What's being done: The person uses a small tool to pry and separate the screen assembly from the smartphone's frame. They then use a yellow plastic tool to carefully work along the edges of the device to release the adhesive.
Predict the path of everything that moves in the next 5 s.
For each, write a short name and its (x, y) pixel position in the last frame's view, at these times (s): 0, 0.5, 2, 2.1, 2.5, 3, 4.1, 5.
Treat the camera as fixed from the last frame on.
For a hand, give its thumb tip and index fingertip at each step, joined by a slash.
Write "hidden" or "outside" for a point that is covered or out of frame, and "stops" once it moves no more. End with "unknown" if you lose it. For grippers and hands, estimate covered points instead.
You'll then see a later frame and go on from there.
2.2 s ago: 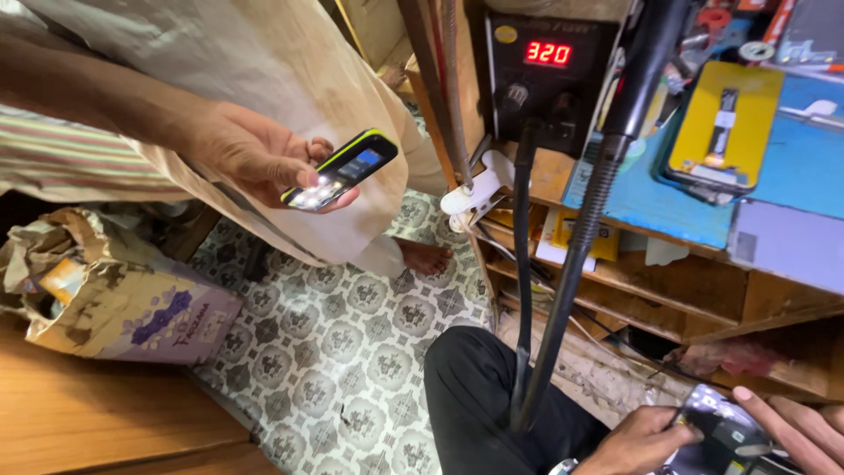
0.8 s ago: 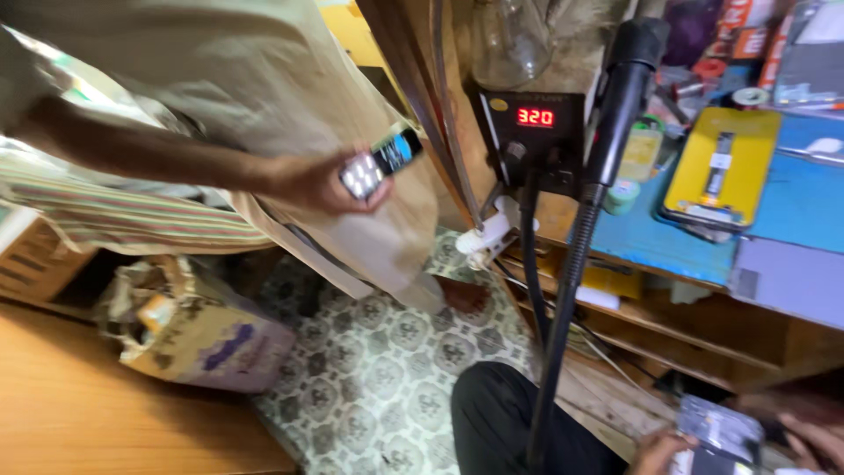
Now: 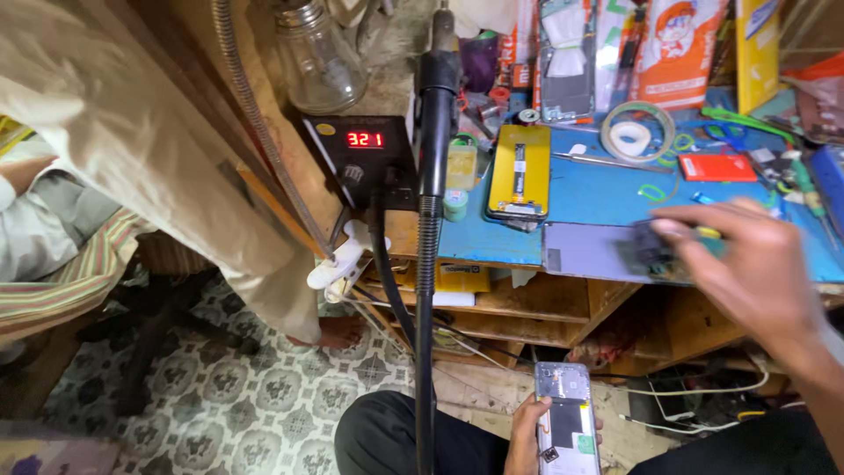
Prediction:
teal precision screwdriver: (810, 195) (810, 195) hidden hidden (613, 366) (594, 377) (571, 382) (564, 377)
yellow and black pry tool: (703, 232) (631, 182) (592, 211) stops
black camera lens cover: (651, 244) (599, 243) stops
left hand: (547, 395)/(578, 382) (544, 397)/(569, 392) (523, 385)/(575, 371) (528, 387)/(580, 375) (539, 402)/(575, 395) (538, 402)/(568, 390) (536, 402)/(567, 397) (542, 397)/(574, 386)
right hand: (668, 235)/(667, 217) (653, 194)/(632, 173) (704, 267)/(700, 231) (711, 309)/(731, 270) (612, 383)/(651, 339) (595, 389)/(623, 364) (570, 395)/(588, 368) (581, 377)/(585, 364)

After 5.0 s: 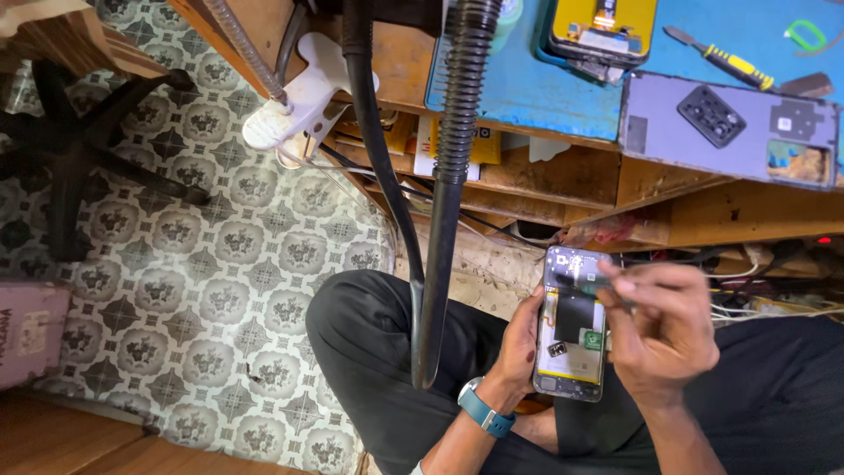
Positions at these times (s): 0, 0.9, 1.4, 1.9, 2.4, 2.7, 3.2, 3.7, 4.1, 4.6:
teal precision screwdriver: (593, 288) (601, 285) (646, 270) (631, 292) (624, 313) (636, 279) (609, 282) (595, 285) stops
right hand: (609, 287)/(623, 276) (608, 289)/(637, 274) (622, 285)/(705, 241) (606, 303)/(659, 265) (578, 334)/(607, 282) (615, 291)/(705, 261) (590, 291)/(652, 268) (595, 294)/(629, 272) (584, 296)/(632, 273) (590, 288)/(617, 259)

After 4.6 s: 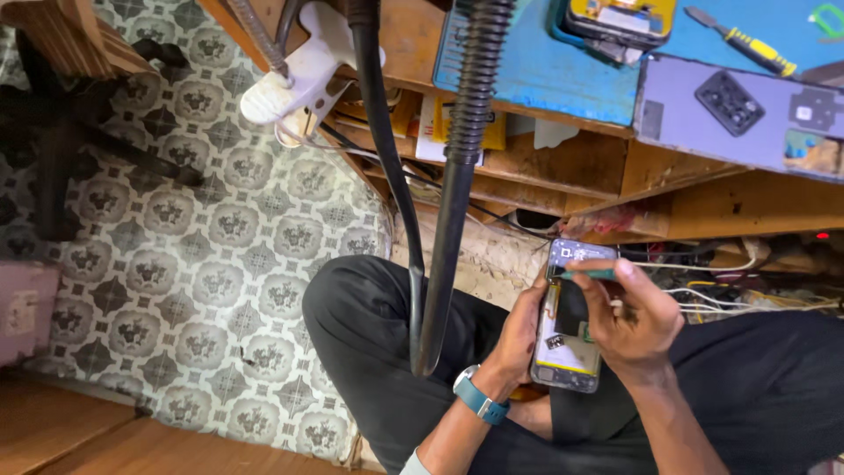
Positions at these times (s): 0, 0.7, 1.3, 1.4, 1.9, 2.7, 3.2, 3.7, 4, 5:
teal precision screwdriver: (589, 274) (583, 277) (565, 265) (568, 266) (572, 266) (585, 264) (583, 263) (636, 300) (626, 315) (664, 246)
left hand: (545, 283)/(582, 284) (551, 285)/(586, 271) (540, 281)/(581, 281) (540, 281)/(580, 279) (542, 281)/(582, 279) (546, 283)/(581, 269) (547, 280)/(582, 273) (535, 279)/(575, 265) (530, 275)/(580, 260) (551, 291)/(586, 261)
right hand: (588, 276)/(616, 248) (581, 278)/(595, 263) (567, 263)/(583, 253) (570, 266)/(585, 252) (575, 268)/(587, 252) (579, 276)/(607, 253) (567, 280)/(619, 243) (615, 314)/(676, 270) (571, 336)/(617, 281) (637, 252)/(727, 232)

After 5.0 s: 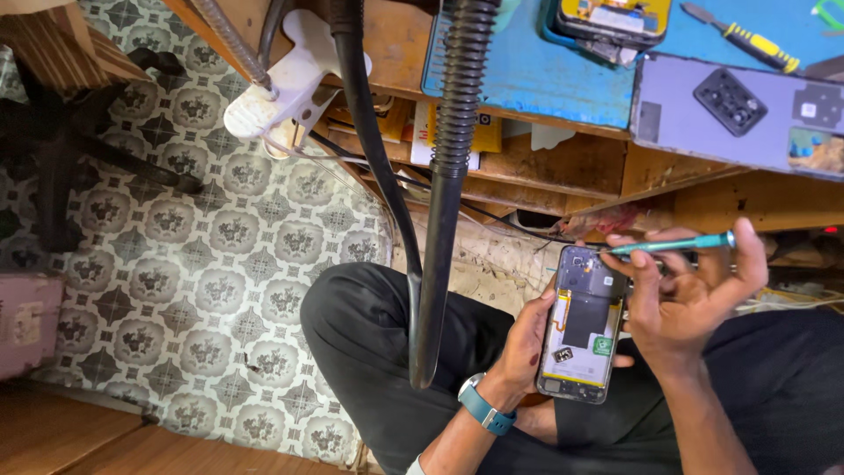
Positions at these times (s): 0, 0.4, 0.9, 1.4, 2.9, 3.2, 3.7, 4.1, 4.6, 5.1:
teal precision screwdriver: (663, 245) (619, 252) (614, 240) (613, 242) (627, 250) (616, 244) (635, 241) (684, 252) (678, 265) (660, 269)
left hand: (551, 293)/(586, 261) (544, 284)/(594, 275) (543, 286)/(585, 276) (539, 287)/(580, 269) (549, 290)/(593, 280) (549, 287)/(604, 286) (547, 288)/(597, 281) (547, 287)/(604, 278) (549, 290)/(597, 271) (550, 292)/(590, 271)
right hand: (636, 251)/(727, 231) (631, 259)/(663, 236) (595, 247)/(635, 218) (601, 250)/(644, 227) (625, 245)/(648, 228) (619, 245)/(646, 222) (614, 253)/(681, 213) (649, 270)/(766, 233) (648, 274)/(751, 259) (635, 276)/(722, 261)

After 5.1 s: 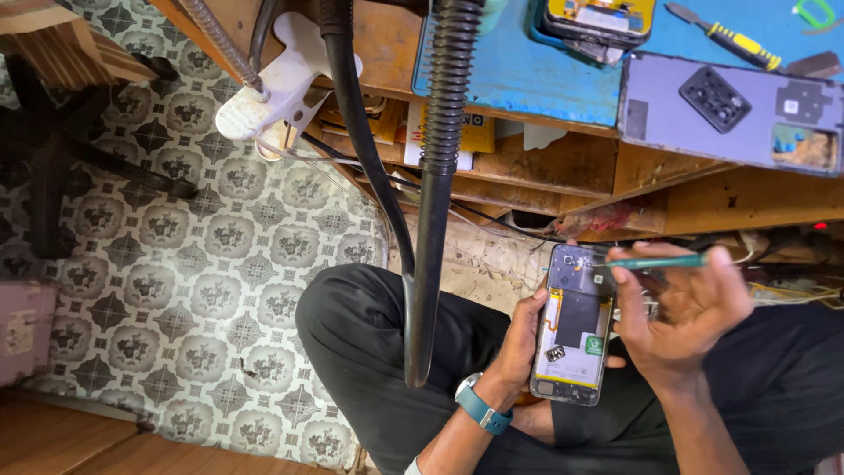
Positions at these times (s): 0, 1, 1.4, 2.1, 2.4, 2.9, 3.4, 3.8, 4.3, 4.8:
opened smartphone: (574, 325) (567, 324) (573, 327) (573, 326) (572, 325) (567, 325) (555, 325) (556, 329) (565, 329) (554, 318)
teal precision screwdriver: (649, 263) (619, 263) (631, 270) (625, 264) (619, 262) (604, 258) (603, 265) (619, 265) (654, 249) (613, 320)
left hand: (543, 289)/(582, 268) (533, 288)/(588, 293) (543, 287)/(590, 271) (540, 285)/(595, 279) (539, 282)/(591, 280) (532, 285)/(593, 289) (521, 292)/(561, 291) (520, 293)/(559, 295) (531, 289)/(594, 287) (517, 284)/(564, 284)
right hand: (625, 271)/(707, 253) (610, 273)/(660, 257) (630, 272)/(669, 259) (617, 262)/(656, 236) (625, 258)/(657, 242) (613, 260)/(645, 243) (620, 262)/(640, 242) (603, 270)/(664, 247) (625, 264)/(721, 216) (566, 350)/(601, 289)

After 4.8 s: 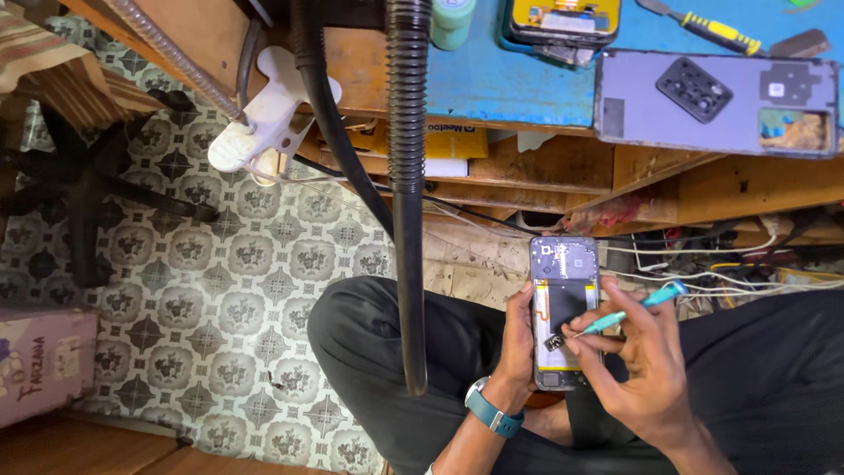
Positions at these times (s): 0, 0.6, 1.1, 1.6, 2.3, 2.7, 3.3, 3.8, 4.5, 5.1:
opened smartphone: (566, 314) (582, 327) (586, 332) (591, 335) (591, 334) (594, 333) (593, 333) (588, 327) (572, 316) (573, 318)
teal precision screwdriver: (622, 314) (642, 250) (612, 265) (604, 256) (599, 252) (598, 252) (607, 255) (612, 250) (644, 307) (645, 328)
left hand: (526, 282)/(574, 279) (545, 296)/(584, 280) (551, 303)/(584, 280) (556, 301)/(589, 271) (558, 297)/(606, 288) (563, 295)/(605, 292) (560, 294)/(614, 298) (554, 292)/(594, 285) (535, 281)/(587, 255) (536, 278)/(558, 230)
right hand: (577, 346)/(608, 283) (612, 270)/(704, 228) (590, 268)/(639, 241) (588, 263)/(631, 225) (606, 256)/(623, 232) (614, 252)/(628, 230) (596, 252)/(617, 225) (592, 256)/(651, 220) (635, 321)/(699, 265) (593, 342)/(659, 291)

